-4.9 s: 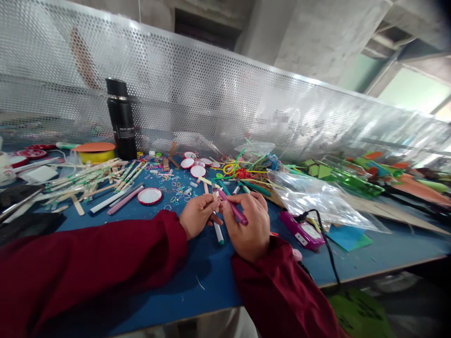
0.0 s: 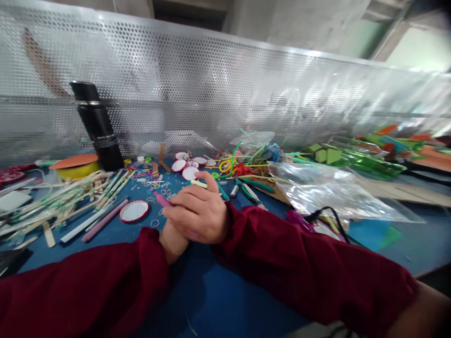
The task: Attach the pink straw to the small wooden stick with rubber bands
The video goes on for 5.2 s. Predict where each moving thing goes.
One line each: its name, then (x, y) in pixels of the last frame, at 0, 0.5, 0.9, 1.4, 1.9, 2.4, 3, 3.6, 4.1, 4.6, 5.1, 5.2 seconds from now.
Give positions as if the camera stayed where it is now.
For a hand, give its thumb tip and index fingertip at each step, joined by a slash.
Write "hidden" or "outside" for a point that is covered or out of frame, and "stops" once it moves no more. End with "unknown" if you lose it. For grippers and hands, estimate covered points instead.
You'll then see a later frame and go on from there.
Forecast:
pink marker pen: (175, 215) (181, 214) (184, 211) (200, 203) stops
right hand: (176, 220)/(165, 214) (176, 214)/(165, 208) (177, 212)/(171, 208) (194, 202)/(191, 201) (197, 202)/(196, 202) (196, 201)/(197, 203) stops

